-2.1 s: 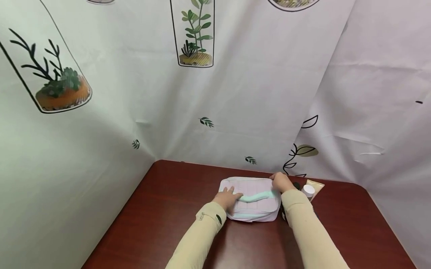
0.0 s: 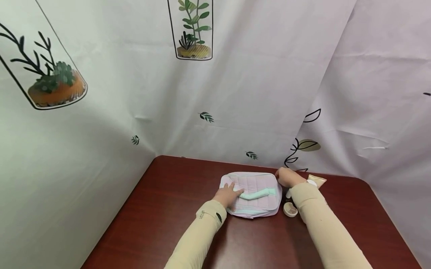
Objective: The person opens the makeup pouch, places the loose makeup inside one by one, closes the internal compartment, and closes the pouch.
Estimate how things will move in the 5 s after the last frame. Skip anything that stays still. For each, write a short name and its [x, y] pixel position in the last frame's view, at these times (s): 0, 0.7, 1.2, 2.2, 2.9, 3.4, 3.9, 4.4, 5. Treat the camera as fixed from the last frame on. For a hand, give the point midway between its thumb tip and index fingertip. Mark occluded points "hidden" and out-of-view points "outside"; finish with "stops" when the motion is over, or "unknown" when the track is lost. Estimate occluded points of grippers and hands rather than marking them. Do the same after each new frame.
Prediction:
lilac makeup pouch with mint handle: [251, 195] [250, 195] [248, 194] [247, 194] [244, 192] [240, 192] [241, 197] [247, 204] [246, 204]
left hand: [237, 203] [237, 203] [237, 203] [237, 203] [236, 202] [237, 203] [237, 213] [238, 221] [239, 222]

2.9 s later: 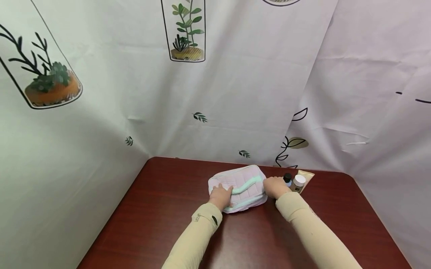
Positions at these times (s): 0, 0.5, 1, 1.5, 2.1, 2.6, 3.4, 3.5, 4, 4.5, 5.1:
lilac makeup pouch with mint handle: [238, 189] [234, 189] [235, 194] [241, 200] [240, 201] [239, 200] [239, 198] [239, 197] [238, 194] [236, 191] [233, 188]
left hand: [230, 199] [231, 200] [232, 209] [232, 218] [234, 218] [234, 217] [235, 214] [235, 214] unknown
right hand: [267, 191] [263, 193] [263, 191] [263, 187] [261, 192] [260, 190] [259, 194] [259, 194] [259, 196] [259, 197] [260, 200]

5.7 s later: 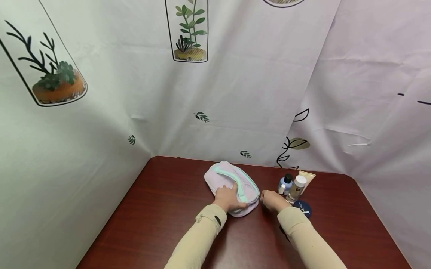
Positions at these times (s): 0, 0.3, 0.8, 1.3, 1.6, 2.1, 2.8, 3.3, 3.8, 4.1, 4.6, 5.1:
left hand: [239, 197] [240, 195] [241, 191] [235, 204] [230, 203] [233, 203] [234, 202] [234, 199] [235, 197] [235, 196] [233, 202] [225, 206]

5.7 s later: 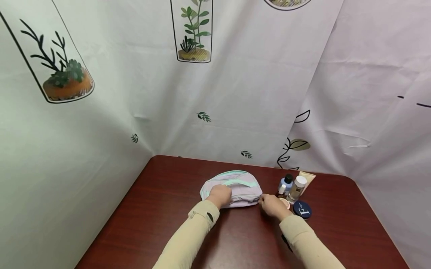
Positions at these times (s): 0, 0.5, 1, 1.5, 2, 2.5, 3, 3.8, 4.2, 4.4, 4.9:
lilac makeup pouch with mint handle: [232, 189] [231, 189] [233, 190] [232, 190] [235, 196] [235, 198] [236, 199] [240, 191] stops
left hand: [228, 202] [228, 202] [223, 192] [203, 183] [210, 207] [215, 193] [217, 189] [225, 203] [232, 208] [224, 192] [211, 189]
right hand: [259, 205] [255, 208] [262, 206] [258, 204] [256, 190] [250, 195] [241, 223] [252, 199] [255, 198] stops

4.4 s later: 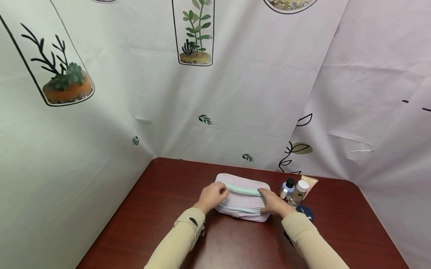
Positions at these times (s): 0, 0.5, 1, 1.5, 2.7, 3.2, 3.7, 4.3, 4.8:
small dark dropper bottle with white cap: [283, 195] [283, 195] [283, 195] [283, 195] [283, 195] [279, 198] [278, 197] [275, 194] [270, 187]
left hand: [224, 197] [212, 193] [215, 178] [217, 170] stops
right hand: [258, 204] [259, 202] [262, 187] [267, 176] [282, 192] [280, 197] [278, 196] [276, 190] [270, 186]

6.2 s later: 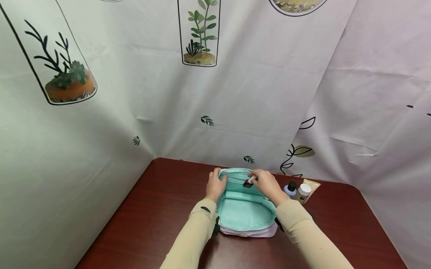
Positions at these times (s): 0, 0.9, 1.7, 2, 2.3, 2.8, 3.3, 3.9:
small dark dropper bottle with white cap: [249, 182] [245, 178] [246, 176] [244, 176] [242, 177] stops
right hand: [248, 180] [242, 175] [244, 175] [242, 175] [240, 176] stops

